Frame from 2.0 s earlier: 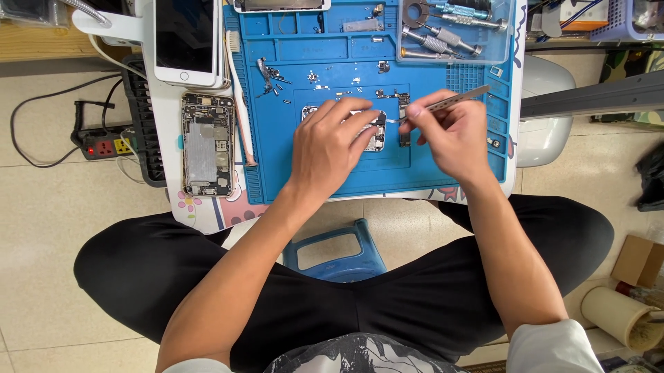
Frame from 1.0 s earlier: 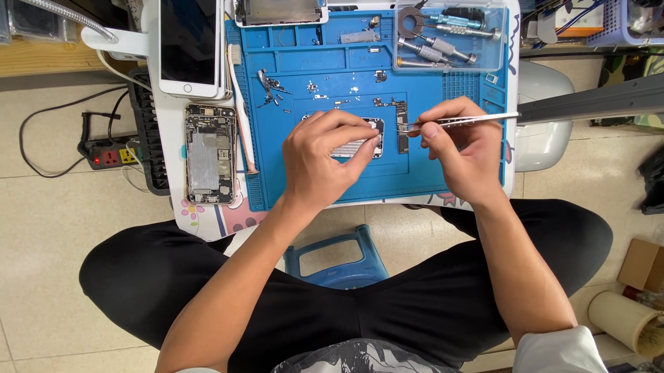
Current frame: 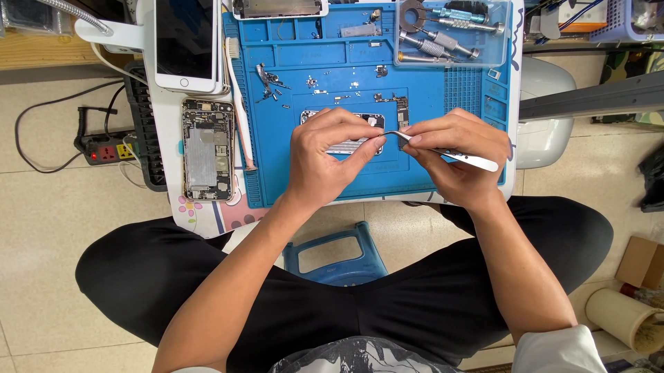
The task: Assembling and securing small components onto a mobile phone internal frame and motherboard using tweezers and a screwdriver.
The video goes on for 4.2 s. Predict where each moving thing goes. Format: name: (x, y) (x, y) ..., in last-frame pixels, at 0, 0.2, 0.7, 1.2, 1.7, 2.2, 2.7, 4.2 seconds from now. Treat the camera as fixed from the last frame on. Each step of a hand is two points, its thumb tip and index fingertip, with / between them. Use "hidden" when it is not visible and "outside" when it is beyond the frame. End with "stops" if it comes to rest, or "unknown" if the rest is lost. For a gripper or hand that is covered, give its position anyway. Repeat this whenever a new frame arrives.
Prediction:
curved metal tweezers: (442, 151) (441, 152) (435, 122) (406, 111) (397, 113) stops
tiny metal phone component: (384, 134) (384, 134) (378, 115) hidden hidden hidden hidden hidden
left hand: (379, 137)/(384, 134) (379, 136)/(384, 133) (375, 138)/(372, 114) (361, 144)/(362, 123) (360, 144)/(362, 125) (360, 144)/(361, 124) stops
right hand: (400, 138)/(406, 147) (401, 138)/(404, 146) (406, 115)/(410, 118) (385, 109)/(385, 110) (379, 113)/(378, 113) stops

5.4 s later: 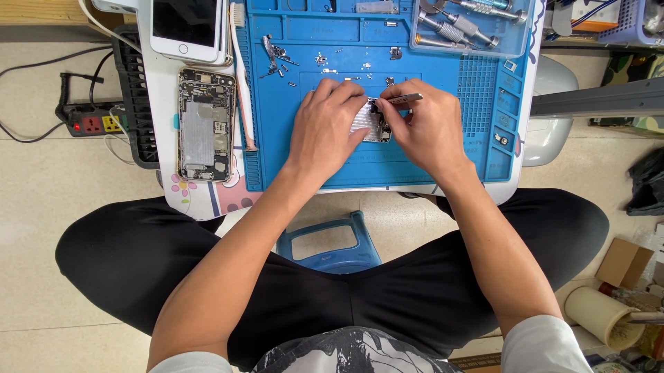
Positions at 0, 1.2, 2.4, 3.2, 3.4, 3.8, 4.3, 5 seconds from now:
curved metal tweezers: (395, 100) (429, 91) (452, 135) (440, 91) (428, 92) (415, 96) stops
tiny metal phone component: hidden (382, 102) (396, 104) (392, 86) (388, 97) (379, 100) hidden hidden
left hand: (362, 130)/(366, 103) (373, 107)/(376, 110) (392, 111)/(395, 102) (368, 132)/(377, 99) (368, 130)/(376, 105) (368, 129)/(373, 111) (368, 129)/(371, 110) (368, 130)/(370, 106)
right hand: (382, 99)/(385, 100) (398, 101)/(396, 99) (412, 119)/(413, 126) (413, 88)/(416, 84) (402, 95)/(403, 90) (394, 96)/(394, 91) stops

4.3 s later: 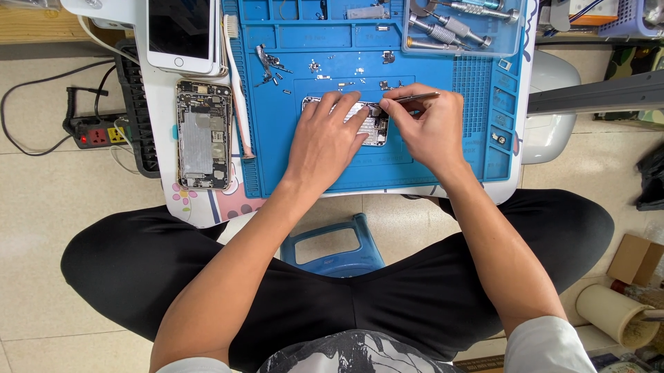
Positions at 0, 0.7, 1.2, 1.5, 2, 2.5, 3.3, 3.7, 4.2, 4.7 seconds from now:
curved metal tweezers: (406, 99) (406, 99) (407, 97) (406, 98) (397, 103) (392, 101) (390, 100) (397, 113) (398, 128) (396, 135)
right hand: (386, 99)/(385, 94) (386, 101)/(385, 95) (387, 99)/(386, 93) (387, 100)/(386, 95) (385, 104)/(379, 99) (377, 102)/(380, 101) (377, 102)/(378, 100) (382, 104)/(380, 107) (383, 114)/(380, 117) (382, 118)/(378, 121)

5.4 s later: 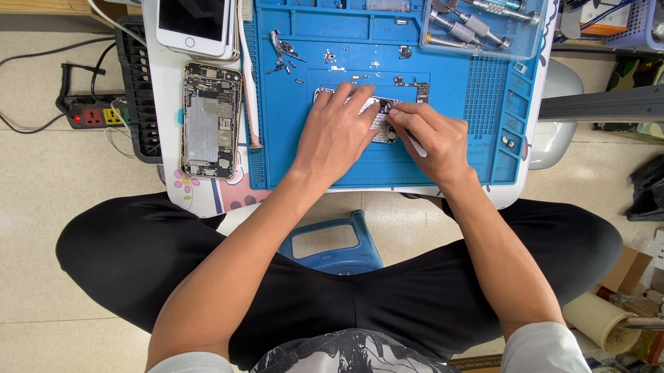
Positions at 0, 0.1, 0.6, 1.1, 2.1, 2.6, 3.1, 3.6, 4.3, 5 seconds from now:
curved metal tweezers: (408, 134) (408, 133) (411, 133) (415, 117) (417, 108) (415, 108) (414, 115) (413, 113) (415, 111) (413, 117)
right hand: (397, 116)/(392, 118) (397, 116)/(392, 118) (396, 115)/(393, 117) (396, 107)/(393, 106) (398, 103)/(398, 103) (396, 104)/(397, 102) stops

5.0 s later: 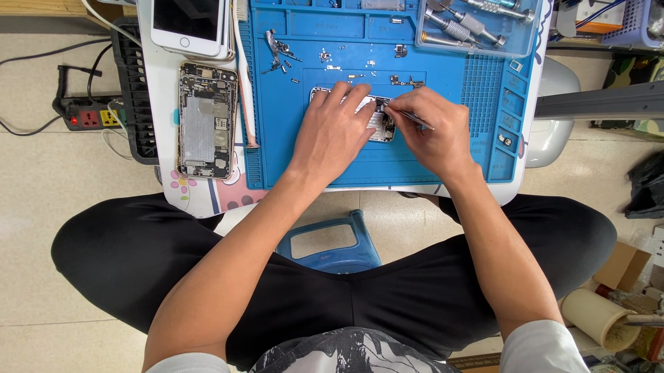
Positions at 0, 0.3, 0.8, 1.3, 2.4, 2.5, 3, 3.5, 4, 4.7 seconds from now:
curved metal tweezers: (409, 116) (406, 124) (403, 129) (414, 107) (401, 103) (401, 103) (402, 103) (434, 90) (478, 105) (453, 138)
tiny metal phone component: hidden hidden hidden hidden hidden hidden hidden (383, 107) (392, 101) (399, 102)
left hand: (370, 127)/(373, 108) (370, 127)/(373, 108) (369, 127)/(372, 108) (367, 128)/(371, 106) (363, 124)/(366, 106) (363, 124)/(366, 106) (364, 123)/(367, 105) (374, 107)/(379, 108) (387, 103)/(391, 102) (392, 108)/(395, 102)
right hand: (391, 104)/(388, 105) (392, 109)/(391, 110) (394, 113)/(389, 117) (392, 100)/(393, 100) (387, 100)/(384, 99) (387, 100)/(385, 100) (386, 100)/(384, 100) (405, 97)/(401, 99) (431, 101)/(442, 92) (419, 120)/(414, 125)

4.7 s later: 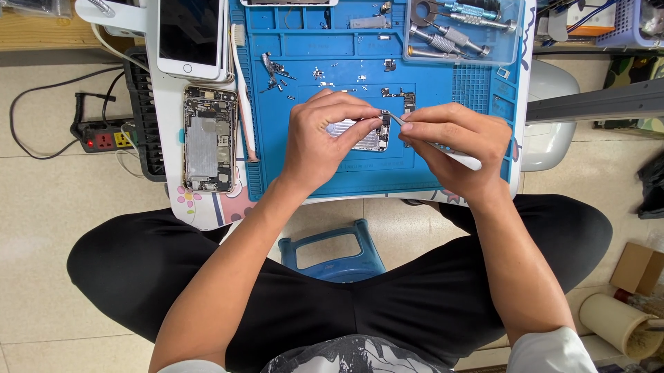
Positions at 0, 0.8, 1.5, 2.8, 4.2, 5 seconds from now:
curved metal tweezers: (436, 144) (432, 104) (404, 103) stops
tiny metal phone component: (383, 113) (385, 99) (371, 111) hidden hidden hidden
left hand: (378, 118)/(380, 113) (364, 137)/(365, 112) (363, 138)/(366, 120) (361, 139)/(366, 119) (360, 140)/(363, 110) (360, 140)/(362, 111)
right hand: (403, 128)/(397, 134) (404, 98)/(403, 100) (386, 102)/(383, 104) stops

